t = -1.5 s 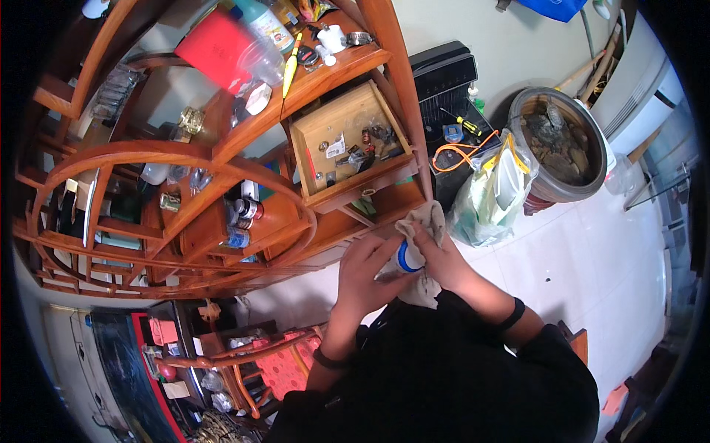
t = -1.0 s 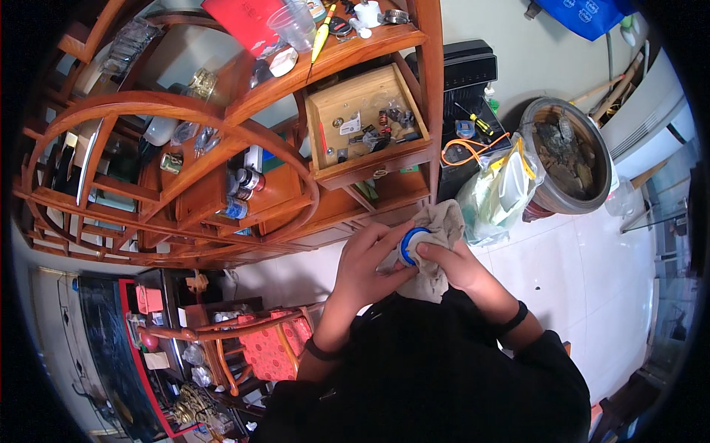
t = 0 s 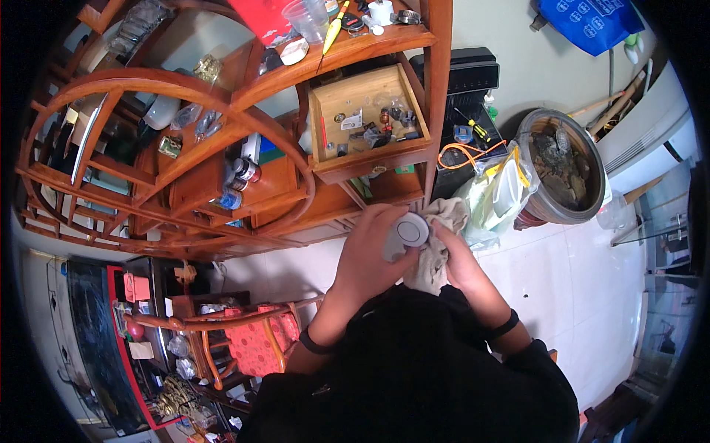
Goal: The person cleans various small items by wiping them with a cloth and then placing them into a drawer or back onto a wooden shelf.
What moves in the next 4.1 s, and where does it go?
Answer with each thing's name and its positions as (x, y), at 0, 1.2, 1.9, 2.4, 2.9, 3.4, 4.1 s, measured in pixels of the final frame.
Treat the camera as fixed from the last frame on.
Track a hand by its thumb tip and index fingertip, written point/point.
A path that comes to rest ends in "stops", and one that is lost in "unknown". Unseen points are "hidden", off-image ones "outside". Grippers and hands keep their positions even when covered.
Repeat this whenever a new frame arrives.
small jar with blue and white lid: (407, 234) (423, 242) (438, 230) (425, 242) (301, 203) (200, 171) (193, 143)
beige cleaning cloth: (437, 241) (449, 227) (461, 229) (455, 232) (418, 245) (431, 228) (432, 234)
left hand: (415, 253)/(408, 213) (431, 255)/(434, 215) (442, 250)/(442, 208) (437, 253)/(440, 216) (401, 254)/(402, 212) (187, 173)/(216, 179) (187, 131)/(191, 151)
right hand: (433, 226)/(416, 216) (428, 229)/(426, 220) (454, 213)/(444, 204) (438, 224)/(436, 215) (407, 227)/(405, 217) (438, 189)/(417, 203) (434, 200)/(417, 214)

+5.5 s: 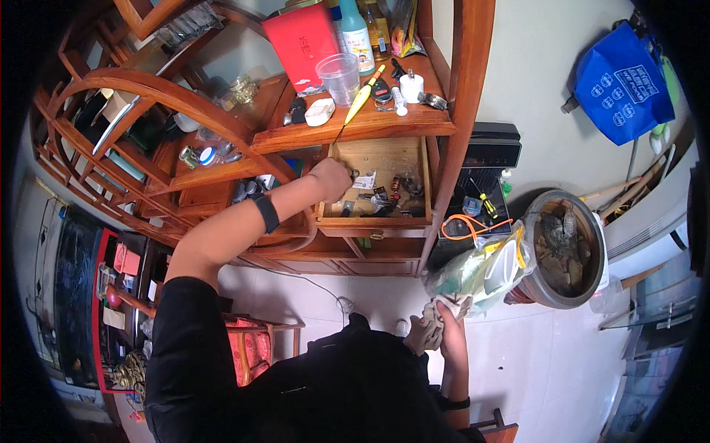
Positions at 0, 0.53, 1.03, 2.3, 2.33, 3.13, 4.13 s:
beige cleaning cloth: (435, 323) (443, 316) (413, 290) (438, 287) (438, 289) (426, 276) (440, 276)
thin red-handled tool: hidden hidden (369, 238) (400, 294) (400, 296) (390, 278) (406, 293)
left hand: (334, 192)/(335, 187) (330, 191)/(334, 182) (356, 260)/(357, 240) (380, 310)/(384, 300) (380, 312)/(384, 301) (376, 298)/(385, 291) (396, 300)/(405, 304)
right hand: (441, 303)/(437, 297) (447, 297)/(444, 289) (417, 296)/(409, 267) (419, 288)/(425, 273) (419, 289)/(425, 273) (422, 266)/(423, 250) (417, 273)/(423, 258)

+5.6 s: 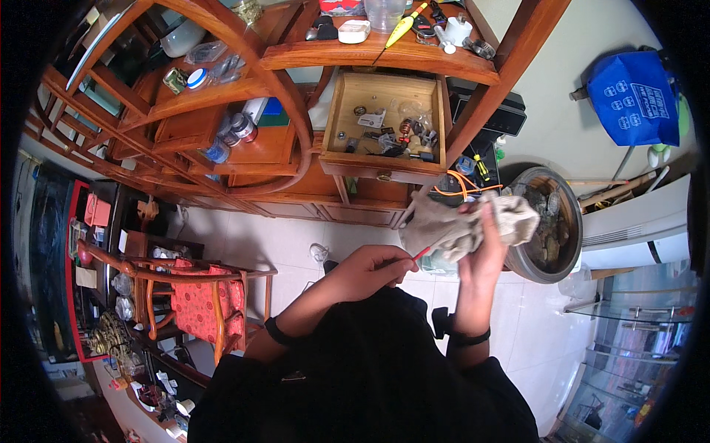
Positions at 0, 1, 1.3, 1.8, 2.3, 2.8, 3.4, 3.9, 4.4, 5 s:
beige cleaning cloth: (466, 226) (447, 243) (480, 227) (454, 250) (485, 230) (463, 245) (455, 250) (461, 236) (470, 235) (449, 253)
right hand: (488, 207)/(482, 196) (453, 233)/(444, 224) (529, 213)/(517, 201) (439, 243)/(431, 233) (529, 218)/(519, 210) (448, 238)/(443, 224) (432, 249)/(432, 231) (459, 228)/(452, 220) (501, 219)/(492, 207) (441, 258)/(428, 228)

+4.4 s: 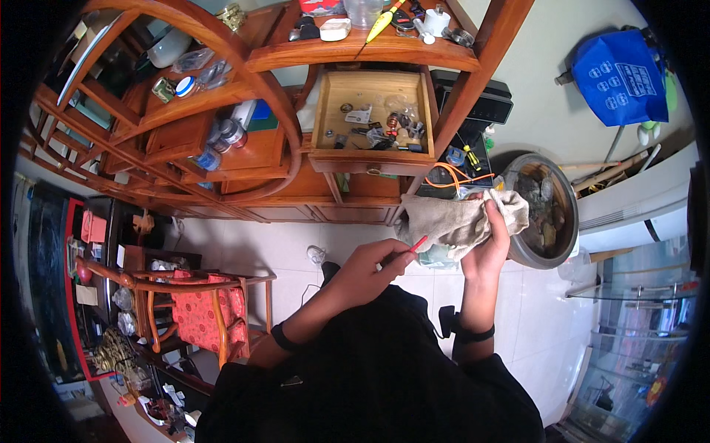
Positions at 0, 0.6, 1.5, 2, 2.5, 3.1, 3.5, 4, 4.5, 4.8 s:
beige cleaning cloth: (464, 221) (444, 241) (443, 250) (457, 236) (443, 232) (440, 226) (443, 226) (438, 223) (447, 212) (438, 227)
thin red-handled tool: (417, 245) (415, 253) (416, 255) (419, 254) (416, 244) (419, 245) (425, 245) (421, 248) (415, 258) (399, 236)
left hand: (409, 259)/(411, 260) (413, 263)/(414, 259) (413, 265)/(409, 261) (413, 267)/(409, 263) (415, 255)/(415, 253) (411, 256)/(410, 256) (416, 259)/(411, 263) (411, 262)/(406, 264) (406, 271)/(401, 273) (392, 250)/(393, 253)
right hand: (493, 203)/(483, 193) (436, 246)/(422, 218) (436, 246)/(414, 230) (488, 237)/(476, 204) (439, 234)/(434, 218) (430, 233)/(434, 210) (449, 225)/(440, 209) (457, 216)/(445, 203) (488, 194)/(480, 182) (447, 226)/(442, 203)

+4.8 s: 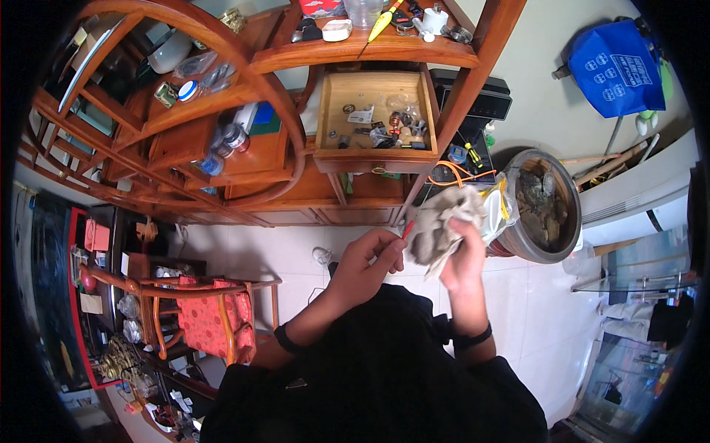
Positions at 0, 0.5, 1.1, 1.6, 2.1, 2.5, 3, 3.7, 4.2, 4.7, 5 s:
beige cleaning cloth: (444, 221) (435, 222) (422, 196) (431, 204) (423, 206) (428, 192) (461, 185) (427, 221) (454, 228) (397, 216) (367, 199)
thin red-handled tool: (406, 233) (416, 241) (410, 225) (391, 211) (404, 223) (417, 219) (400, 208) (422, 206) (430, 247) (404, 189) (396, 182)
left hand: (399, 246)/(400, 250) (408, 257)/(403, 257) (403, 240)/(402, 243) (384, 228)/(388, 229) (401, 234)/(400, 233) (411, 235)/(410, 235) (397, 224)/(399, 223) (409, 245)/(410, 251) (429, 242)/(426, 260) (379, 229)/(386, 236) (357, 236)/(354, 234)
right hand: (453, 221)/(446, 199) (436, 219)/(435, 196) (440, 184)/(425, 170) (444, 196)/(433, 182) (415, 205)/(413, 191) (441, 189)/(437, 170) (478, 180)/(469, 165) (417, 229)/(410, 216) (454, 219)/(449, 205) (430, 228)/(401, 198) (382, 191)/(369, 191)

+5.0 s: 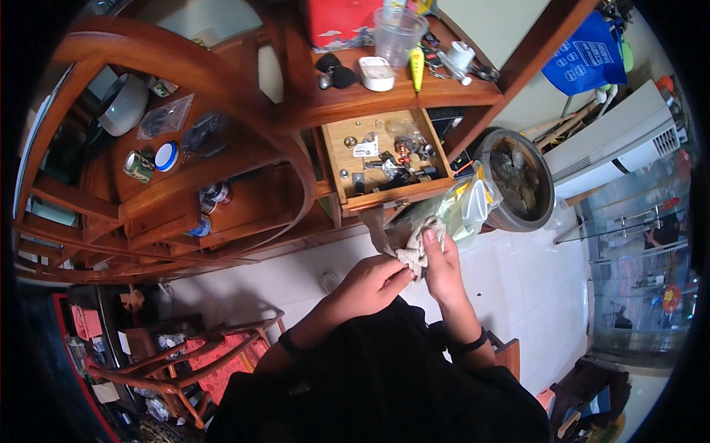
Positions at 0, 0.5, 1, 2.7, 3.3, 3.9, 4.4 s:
beige cleaning cloth: (413, 241) (382, 228) (384, 223) (359, 254) (361, 267) (346, 263) (372, 272)
thin red-handled tool: (432, 219) (417, 211) (402, 204) (335, 225) (350, 233) (338, 239) (211, 214)
left hand: (410, 277)/(404, 275) (381, 272)/(382, 267) (389, 249)/(396, 236) (333, 215)/(340, 216) (347, 242)/(354, 228) (342, 244)/(340, 246) (212, 211)/(218, 193)
right hand: (428, 232)/(410, 232) (408, 206)/(387, 212) (407, 221)/(391, 213) (347, 255)/(355, 252) (355, 268)/(360, 268) (347, 260)/(350, 257) (372, 265)/(373, 267)

